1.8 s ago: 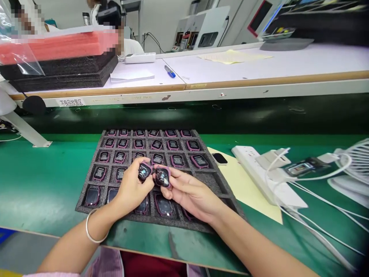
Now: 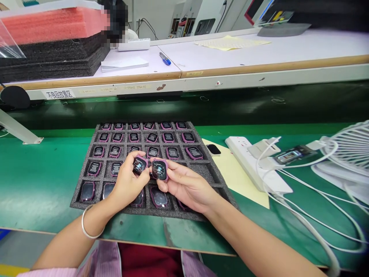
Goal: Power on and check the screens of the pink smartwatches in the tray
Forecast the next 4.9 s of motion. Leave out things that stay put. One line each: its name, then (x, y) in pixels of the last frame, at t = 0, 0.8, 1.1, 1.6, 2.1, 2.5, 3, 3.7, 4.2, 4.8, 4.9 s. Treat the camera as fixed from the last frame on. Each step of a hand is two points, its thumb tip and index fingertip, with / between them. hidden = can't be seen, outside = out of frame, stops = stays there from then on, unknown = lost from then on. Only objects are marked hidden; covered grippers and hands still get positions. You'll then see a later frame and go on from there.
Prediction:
pink smartwatch: (139, 165) (140, 166) (139, 163) (146, 164) (147, 165) (147, 166) (148, 166) (149, 169) (148, 168) (148, 165) (145, 163)
pink smartwatch: (159, 169) (159, 169) (159, 166) (163, 165) (163, 167) (163, 168) (164, 167) (165, 169) (164, 168) (164, 166) (165, 164)
right hand: (164, 170)/(152, 160) (165, 171)/(154, 161) (165, 166)/(154, 156) (165, 164)/(158, 155) (161, 171)/(157, 159) (161, 171)/(157, 159) (161, 176)/(158, 158) (161, 168)/(159, 161) (161, 172)/(157, 160) (162, 172)/(158, 158) (163, 170)/(160, 155)

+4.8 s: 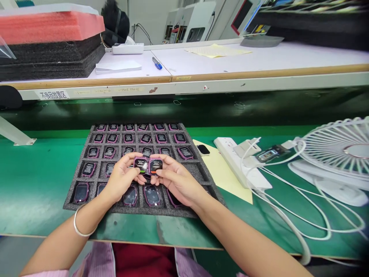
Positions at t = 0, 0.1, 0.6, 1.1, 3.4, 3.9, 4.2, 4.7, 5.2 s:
pink smartwatch: (141, 165) (139, 162) (134, 161) (125, 157) hidden hidden hidden (144, 120) (145, 121)
pink smartwatch: (156, 165) (157, 163) (153, 163) outside hidden hidden hidden (173, 120) (167, 121)
right hand: (154, 171)/(150, 158) (155, 169)/(153, 155) (148, 172)/(149, 151) outside unknown

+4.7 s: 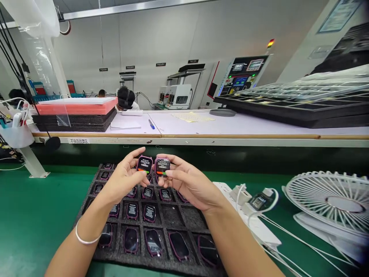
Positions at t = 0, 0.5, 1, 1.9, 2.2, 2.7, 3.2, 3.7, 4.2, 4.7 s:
pink smartwatch: (145, 165) (145, 165) (148, 165) (150, 167) (142, 142) (145, 91) (145, 71) (140, 163) (143, 193) (143, 195)
pink smartwatch: (163, 166) (160, 166) (162, 167) (163, 168) (166, 141) (174, 82) (184, 67) (163, 163) (158, 189) (158, 194)
left hand: (150, 174)/(146, 151) (151, 176)/(147, 156) (151, 170)/(150, 154) (149, 167)/(151, 156) (146, 150)/(144, 131) (152, 106)/(147, 76) (153, 92)/(147, 55) (146, 171)/(141, 147) (148, 197)/(144, 184) (145, 196)/(142, 185)
right hand: (162, 172)/(156, 158) (161, 176)/(155, 157) (161, 173)/(157, 159) (164, 163)/(158, 159) (170, 132)/(162, 131) (181, 56)/(170, 70) (184, 80)/(179, 52) (165, 174)/(159, 153) (159, 191)/(154, 180) (156, 196)/(153, 185)

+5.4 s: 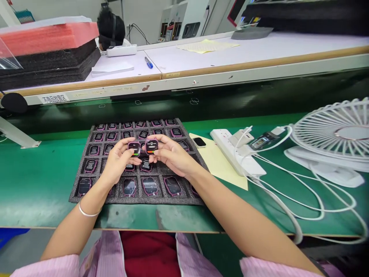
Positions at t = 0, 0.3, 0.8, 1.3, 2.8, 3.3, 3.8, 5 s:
pink smartwatch: (134, 149) (134, 148) (135, 150) (135, 153) (160, 175) hidden hidden hidden
pink smartwatch: (152, 146) (152, 145) (152, 148) (160, 146) hidden hidden hidden (192, 158)
pink smartwatch: (85, 185) (85, 185) (85, 185) (85, 185) hidden (83, 185) (131, 149) (136, 155)
pink smartwatch: (130, 181) (130, 181) (130, 181) (130, 181) (130, 181) (142, 165) (155, 148) (151, 160)
left hand: (136, 150)/(134, 140) (135, 150)/(132, 137) (134, 146)/(134, 140) (139, 150)/(135, 144) (96, 190)/(87, 187) (90, 189)/(86, 177) (142, 156)/(136, 145) (142, 158)/(140, 145)
right hand: (153, 154)/(148, 139) (154, 152)/(149, 138) (150, 150)/(148, 142) (152, 148)/(151, 142) (114, 191)/(115, 186) unknown

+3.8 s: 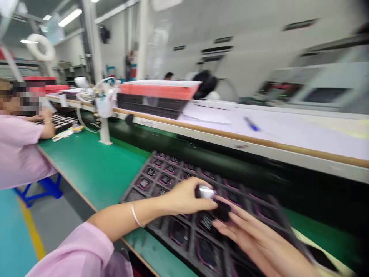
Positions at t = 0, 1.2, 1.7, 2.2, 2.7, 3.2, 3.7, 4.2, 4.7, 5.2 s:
pink smartwatch: (205, 192) (207, 201) (207, 201) (208, 202) (208, 203) (208, 204) (208, 203) (213, 201) (219, 208) (219, 209)
pink smartwatch: (221, 209) (238, 220) (239, 220) (245, 219) (244, 221) (246, 221) (245, 220) (241, 217) (246, 221) (246, 221)
left hand: (219, 208)/(211, 192) (214, 210)/(214, 194) (216, 210)/(213, 193) (216, 211)/(215, 195) (216, 214)/(215, 197) (216, 214)/(216, 197) (219, 214)/(217, 198) (223, 207)/(211, 189) (223, 209)/(219, 199) (222, 212)/(219, 201)
right hand: (231, 212)/(216, 197) (246, 228)/(221, 204) (246, 228)/(223, 204) (250, 227)/(230, 205) (249, 230)/(230, 208) (252, 228)/(231, 207) (251, 229)/(228, 207) (248, 219)/(226, 202) (240, 223)/(233, 207) (240, 221)/(232, 207)

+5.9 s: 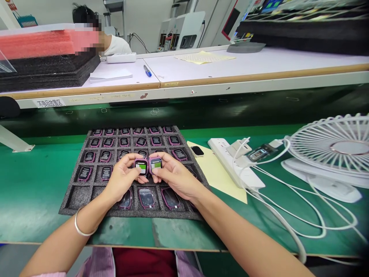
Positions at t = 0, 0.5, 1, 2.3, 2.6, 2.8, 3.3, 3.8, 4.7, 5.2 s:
pink smartwatch: (141, 167) (142, 169) (140, 167) hidden (99, 169) (121, 151) (132, 158) stops
pink smartwatch: (156, 165) (156, 166) (155, 166) (165, 211) outside (158, 143) (150, 157) stops
right hand: (151, 169)/(149, 158) (152, 166)/(149, 159) (153, 168)/(149, 158) (160, 230)/(156, 195) (187, 264)/(177, 214) (158, 155)/(156, 133) (152, 151)/(147, 147) (149, 159)/(147, 149) (150, 163)/(147, 149) (147, 165)/(144, 150)

